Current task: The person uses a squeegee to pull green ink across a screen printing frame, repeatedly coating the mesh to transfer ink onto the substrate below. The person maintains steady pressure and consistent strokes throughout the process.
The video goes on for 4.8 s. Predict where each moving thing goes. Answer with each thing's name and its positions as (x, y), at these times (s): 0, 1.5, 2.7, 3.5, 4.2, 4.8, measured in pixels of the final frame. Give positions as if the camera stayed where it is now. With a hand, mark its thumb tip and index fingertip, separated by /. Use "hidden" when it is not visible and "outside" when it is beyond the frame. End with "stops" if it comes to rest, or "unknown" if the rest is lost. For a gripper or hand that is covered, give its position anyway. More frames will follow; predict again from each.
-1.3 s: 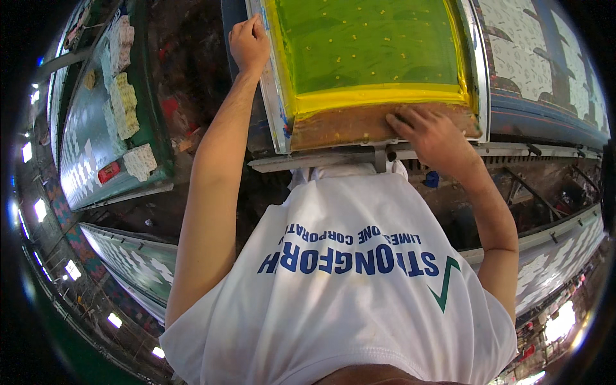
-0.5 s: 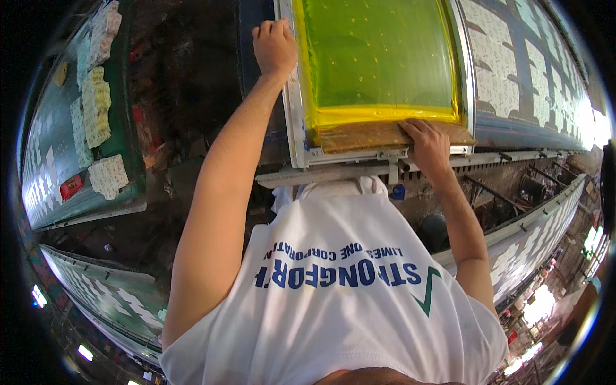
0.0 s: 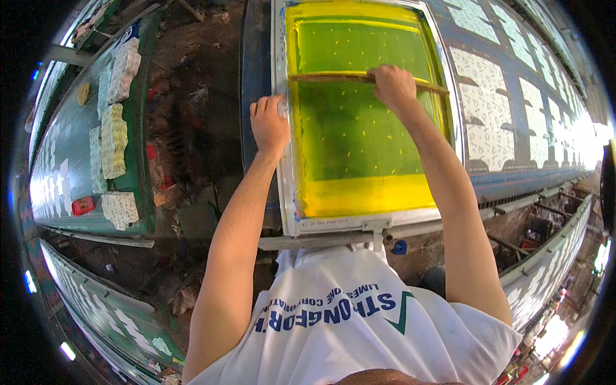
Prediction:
screen printing frame with green mesh: (364, 111) (367, 116) (371, 115) (381, 108) (380, 108) (439, 104)
wooden squeegee: (371, 80) (373, 63) (389, 203) (384, 214) (382, 216) (434, 203)
left hand: (275, 113)/(280, 96) (268, 109)/(275, 95) (286, 96)/(279, 87) (270, 101)/(264, 92) (271, 101)/(265, 92) (325, 77)/(317, 66)
right hand: (381, 88)/(374, 78) (382, 67)/(380, 61) (403, 208)/(395, 196) (452, 169)/(457, 153) (452, 156)/(460, 141) (496, 146)/(501, 135)

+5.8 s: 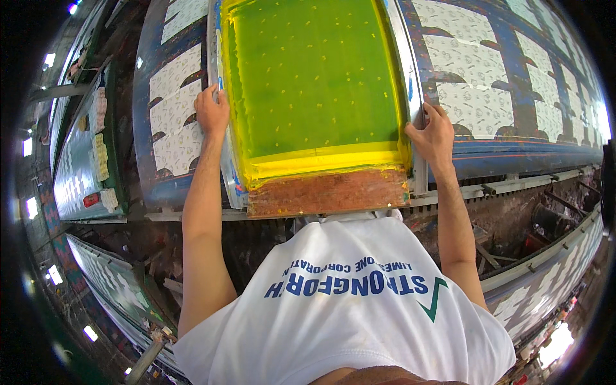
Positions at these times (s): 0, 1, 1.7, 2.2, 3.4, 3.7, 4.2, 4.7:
wooden squeegee: (329, 193) (323, 179) (313, 86) outside (296, 5) (311, 59) (326, 161) (323, 173)
left hand: (222, 93)/(215, 86) (229, 88)/(228, 80) (230, 96)/(230, 81) (221, 104)/(224, 87) (220, 103)/(223, 88) (222, 99)/(224, 85) (237, 86)/(229, 79) (236, 86)/(228, 77)
right hand: (412, 124)/(426, 104) (347, 190)/(332, 169) (325, 92)/(320, 84) outside (298, 7)/(301, 2) (320, 59)/(320, 54) (340, 166)/(332, 156) (342, 178)/(331, 166)

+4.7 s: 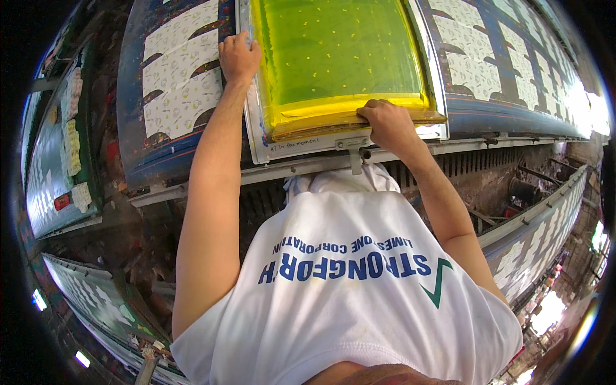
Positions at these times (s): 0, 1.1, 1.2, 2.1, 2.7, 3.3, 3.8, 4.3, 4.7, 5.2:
screen printing frame with green mesh: (337, 50) (341, 36) (340, 34) (424, 27) (463, 44) (462, 49) (453, 58) (457, 51) (457, 52) (452, 49)
wooden squeegee: (356, 122) (351, 142) (351, 142) (434, 127) (473, 131) (472, 131) (479, 128) (476, 114) (456, 30) outside
left hand: (254, 41)/(244, 31) (240, 49)/(233, 39) (241, 49)/(234, 39) (317, 18)/(312, 6) (395, 31)/(391, 18) (397, 35)/(392, 23) (401, 33)/(396, 21) (401, 30)/(399, 22) (399, 34)/(402, 23) (397, 36)/(402, 23)
right hand: (377, 126)/(363, 115) (425, 96)/(434, 85) (422, 98)/(432, 84) (487, 94)/(490, 82) (504, 105)/(507, 95) (504, 104)/(508, 93) (491, 141)/(486, 123) (482, 116)/(479, 103) (459, 33)/(457, 30) outside

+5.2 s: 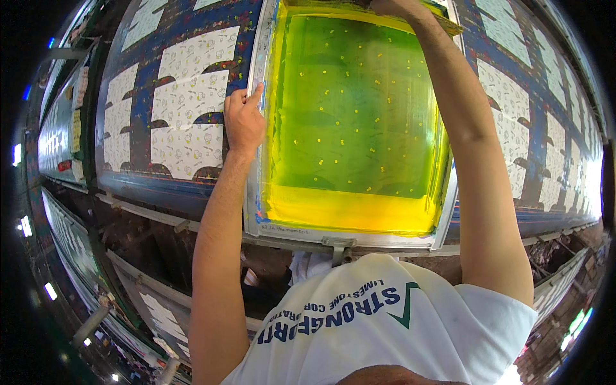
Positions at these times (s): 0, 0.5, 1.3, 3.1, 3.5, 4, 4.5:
screen printing frame with green mesh: (354, 108) (356, 113) (366, 119) (372, 117) (424, 119) (491, 139) (499, 141)
wooden squeegee: (373, 8) (370, 36) (357, 207) (345, 239) (392, 234) (468, 234) (473, 235)
left hand: (253, 103)/(262, 84) (251, 102)/(262, 83) (264, 91)/(269, 73) (252, 101)/(249, 84) (289, 83)/(286, 66) (425, 109)/(425, 92) (439, 116)/(440, 100)
right hand: (373, 5)/(376, 2) (370, 38)/(373, 33) (370, 216)/(361, 200) (441, 201)/(459, 175) (485, 198)/(498, 174) (519, 198)/(527, 183) (520, 201)/(528, 185)

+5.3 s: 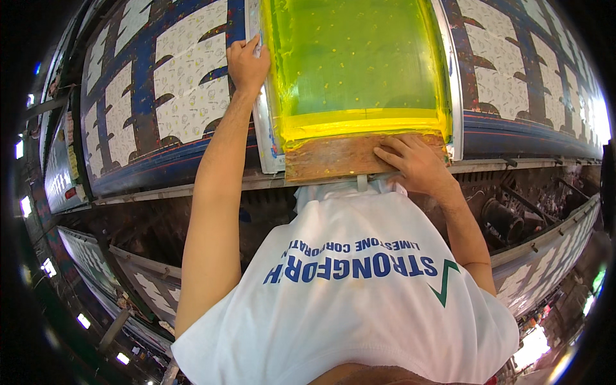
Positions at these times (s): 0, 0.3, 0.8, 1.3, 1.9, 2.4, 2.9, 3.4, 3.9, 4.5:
screen printing frame with green mesh: (354, 56) (355, 58) (348, 52) (346, 46) (348, 48) (352, 54) (358, 54) (360, 56) (365, 55) (359, 53)
wooden squeegee: (366, 158) (367, 140) (362, 70) outside outside (362, 48) (370, 119) (369, 141) (365, 156) (363, 157)
left hand: (265, 47)/(258, 36) (266, 42)/(263, 33) (264, 45)/(265, 34) (256, 49)/(258, 39) (252, 51)/(255, 41) (256, 44)/(259, 34) (272, 40)/(261, 30) (265, 42)/(256, 31) (252, 47)/(245, 37) (253, 49)/(246, 39)
right hand: (397, 169)/(384, 147) (389, 153)/(372, 130) (375, 80)/(364, 63) outside outside (376, 49)/(363, 42) (384, 125)/(373, 114) (382, 151)/(370, 134) (449, 141)/(453, 119) (442, 103)/(454, 88)

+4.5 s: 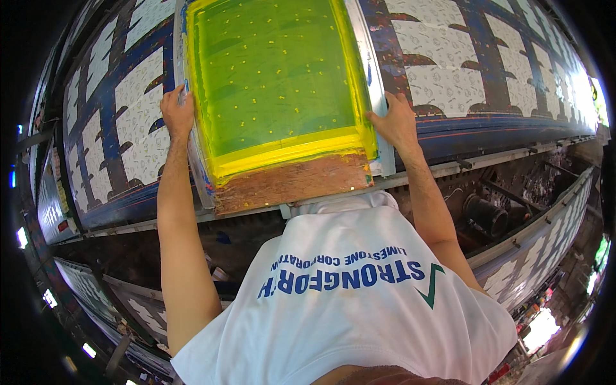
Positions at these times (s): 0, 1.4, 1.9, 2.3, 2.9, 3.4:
screen printing frame with green mesh: (277, 82) (432, 57) (434, 56) (437, 73) (423, 70) (428, 63)
wooden squeegee: (293, 183) (445, 154) (446, 153) (444, 154) (457, 144) (447, 116)
left hand: (189, 93)/(182, 85) (337, 46)/(331, 35) (342, 48)/(338, 37) (342, 48)/(335, 37) (353, 45)/(344, 34) (351, 45)/(353, 36)
right hand: (370, 114)/(386, 95) (489, 104)/(493, 94) (488, 106)/(491, 94) (492, 105)/(497, 95) (468, 152)/(460, 137) (456, 121)/(448, 106)

